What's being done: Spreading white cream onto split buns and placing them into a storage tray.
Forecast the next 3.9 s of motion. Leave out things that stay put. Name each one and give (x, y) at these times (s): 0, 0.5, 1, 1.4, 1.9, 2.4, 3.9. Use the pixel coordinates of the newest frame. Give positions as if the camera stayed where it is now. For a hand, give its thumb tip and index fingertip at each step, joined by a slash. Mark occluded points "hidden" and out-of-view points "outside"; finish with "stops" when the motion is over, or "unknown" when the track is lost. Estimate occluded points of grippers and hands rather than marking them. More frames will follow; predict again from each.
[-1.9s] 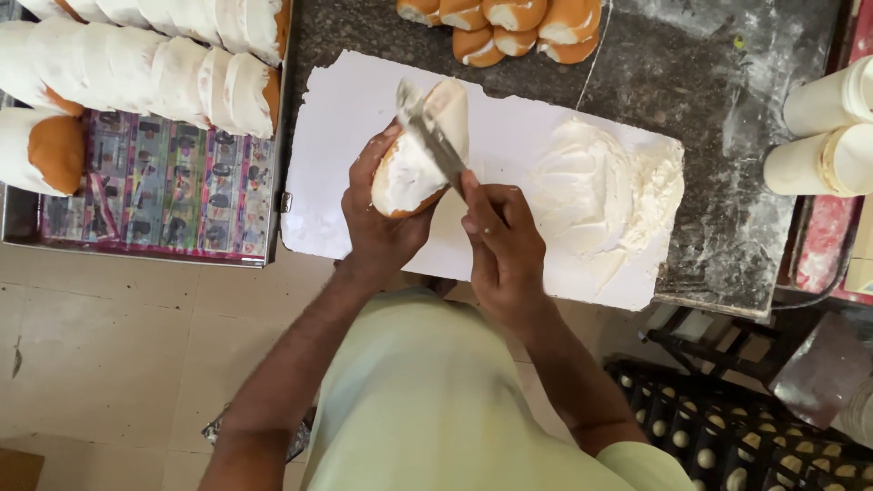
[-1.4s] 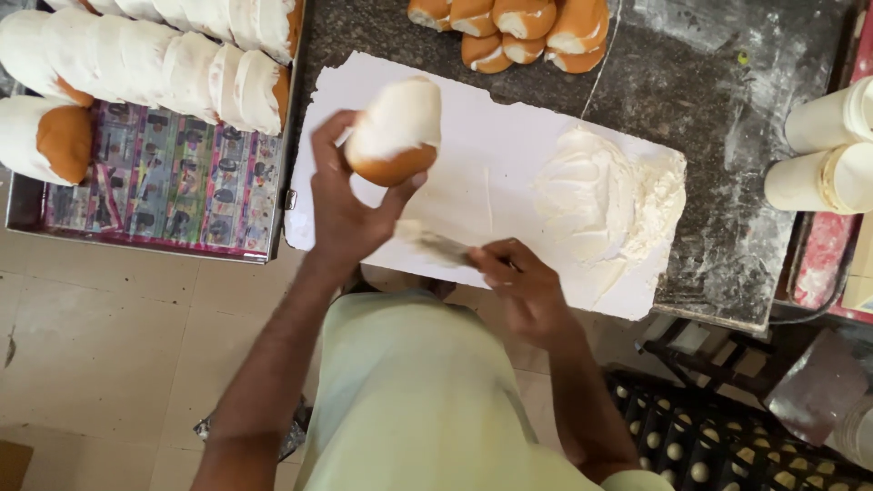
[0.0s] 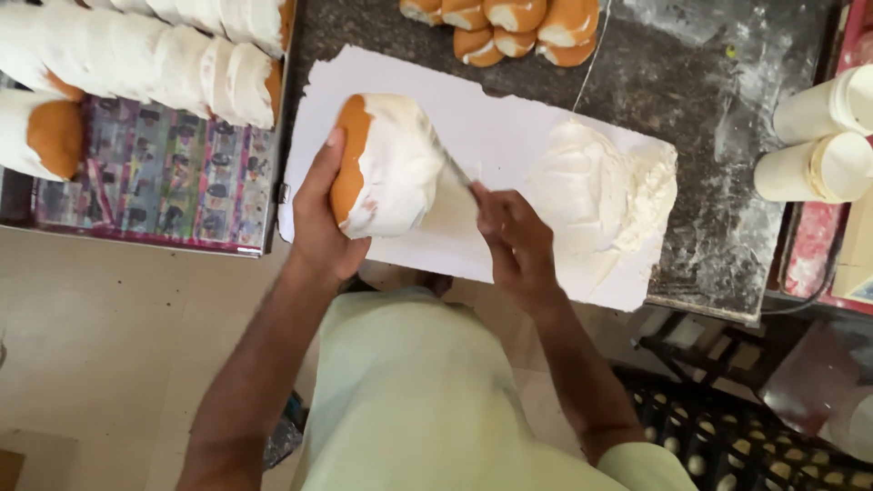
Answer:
blue-handled spreading knife: (471, 185) (442, 200) (457, 202) (448, 161) (429, 216) (474, 229) (479, 225)
split bun with cream: (386, 165) (356, 126) (371, 152) (386, 154) (385, 142) (223, 141) (85, 148)
left hand: (341, 136)/(391, 119) (346, 160)/(353, 123) (418, 189)/(381, 159) (430, 188)/(361, 128) (407, 175)/(343, 119) (207, 171)/(162, 141) (212, 175)/(138, 166)
right hand: (483, 221)/(475, 187) (442, 238)/(449, 201) (455, 239)/(461, 183) (449, 215)/(453, 164) (448, 237)/(421, 207) (484, 259)/(476, 231) (479, 248)/(478, 216)

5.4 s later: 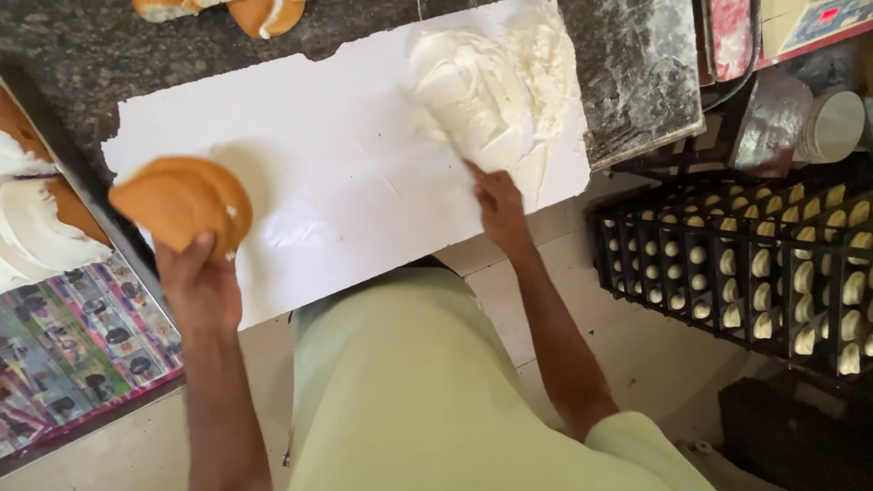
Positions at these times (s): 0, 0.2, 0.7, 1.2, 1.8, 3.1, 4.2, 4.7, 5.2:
blue-handled spreading knife: (469, 165) (504, 161) (481, 211) (410, 261) (397, 272) (383, 268) (358, 239) (358, 263) (338, 209)
split bun with cream: (184, 205) (202, 231) (277, 230) (312, 275) (264, 274) (228, 284) (189, 285) (167, 289) (242, 312)
left hand: (207, 227)/(175, 185) (182, 254)/(181, 213) (225, 237)/(252, 212) (266, 254)/(318, 224) (206, 263)/(266, 233) (181, 279)/(236, 239) (146, 309)/(177, 243) (141, 314)/(145, 246) (193, 325)/(220, 243)
right hand: (479, 184)/(472, 167) (512, 193)/(508, 163) (499, 218)/(497, 211) (421, 280)/(407, 257) (427, 275)/(393, 267) (422, 271)/(375, 270) (381, 283)/(360, 267) (387, 269)/(371, 269) (375, 238)/(339, 217)

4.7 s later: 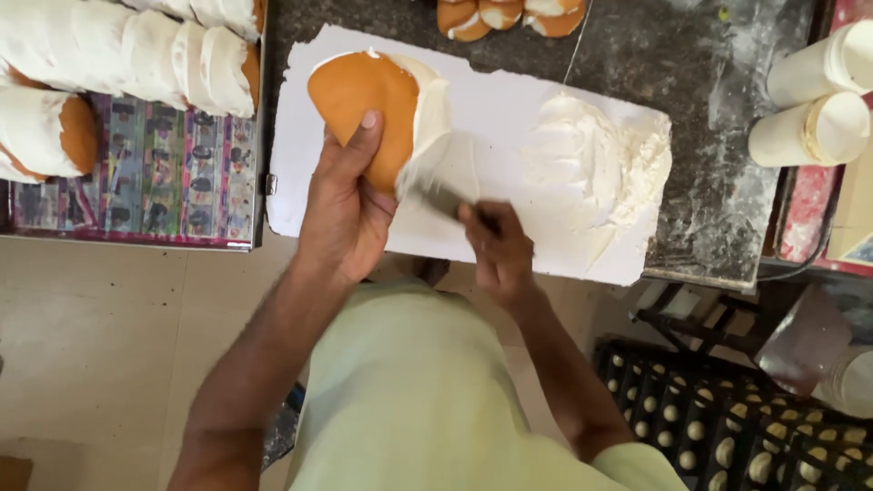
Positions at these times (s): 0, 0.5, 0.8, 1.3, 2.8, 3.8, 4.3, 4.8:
blue-handled spreading knife: (464, 213) (494, 152) (491, 212) (474, 165) (464, 179) (483, 215) (460, 209) (405, 246)
split bun with cream: (378, 120) (400, 175) (391, 136) (415, 164) (386, 139) (368, 97) (368, 105) (376, 114)
left hand: (366, 119)/(377, 88) (381, 153)/(411, 122) (351, 107)/(385, 95) (363, 124)/(412, 121) (428, 178)/(338, 131) (398, 144)/(331, 95) (415, 148)/(321, 95) (416, 153)/(332, 101)
right hand: (481, 231)/(473, 221) (500, 193)/(496, 155) (500, 228)/(483, 203) (469, 221)/(482, 177) (457, 221)/(468, 160) (483, 234)/(484, 183) (462, 231)/(461, 179) (426, 268)/(410, 221)

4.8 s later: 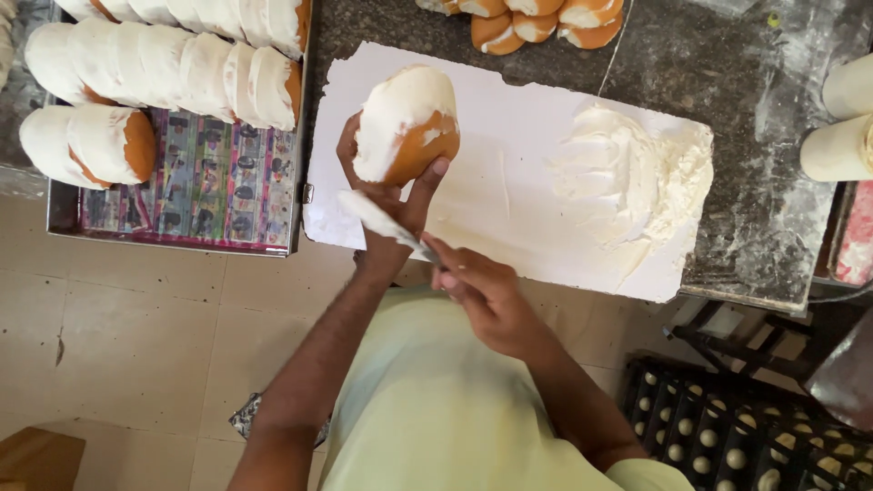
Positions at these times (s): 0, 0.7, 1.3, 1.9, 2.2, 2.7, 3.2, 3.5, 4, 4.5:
blue-handled spreading knife: (430, 255) (495, 194) (478, 251) (496, 206) (482, 213) (488, 197) (470, 185) (469, 218) (507, 244) (498, 234)
split bun with cream: (406, 127) (436, 203) (413, 185) (389, 144) (384, 131) (416, 160) (424, 168) (422, 164) (264, 171) (145, 160)
left hand: (443, 165)/(365, 114) (397, 162)/(448, 161) (375, 151)/(421, 135) (361, 163)/(379, 127) (390, 172)/(380, 136) (451, 191)/(377, 141) (456, 197)/(392, 145) (448, 189)/(393, 140) (295, 175)/(252, 142) (176, 173)/(148, 176)
right hand: (449, 277)/(435, 231) (498, 231)/(494, 192) (480, 260)/(488, 234) (496, 241)/(500, 202) (477, 246)/(488, 209) (479, 237)/(492, 179) (471, 224)/(477, 182) (469, 240)/(465, 206) (510, 277)/(502, 252) (507, 264)/(501, 233)

